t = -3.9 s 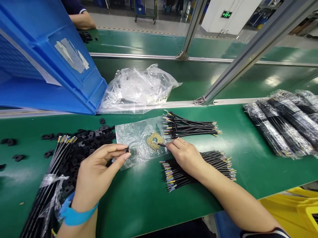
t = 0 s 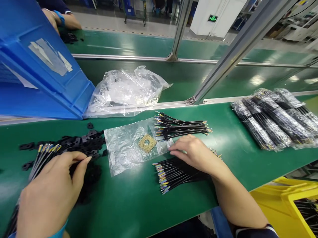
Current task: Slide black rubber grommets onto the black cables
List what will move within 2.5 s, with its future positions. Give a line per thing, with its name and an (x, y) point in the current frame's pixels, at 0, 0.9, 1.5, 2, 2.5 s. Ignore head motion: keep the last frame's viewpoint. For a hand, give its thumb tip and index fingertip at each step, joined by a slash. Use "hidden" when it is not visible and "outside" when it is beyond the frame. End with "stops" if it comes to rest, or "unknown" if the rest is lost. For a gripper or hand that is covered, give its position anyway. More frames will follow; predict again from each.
black rubber grommet: hidden (114, 154) (122, 156) (130, 160) (139, 166)
black cable with colored wire ends: hidden (154, 147) (155, 145) (147, 160) (147, 166)
left hand: (86, 159)/(85, 159) (116, 159)/(113, 149) (125, 160)/(121, 148) (132, 163)/(130, 154) (143, 171)/(141, 161)
right hand: (171, 150)/(169, 149) (163, 148)/(158, 149) (166, 148)/(157, 146) (163, 162)/(152, 160) (165, 171)/(150, 165)

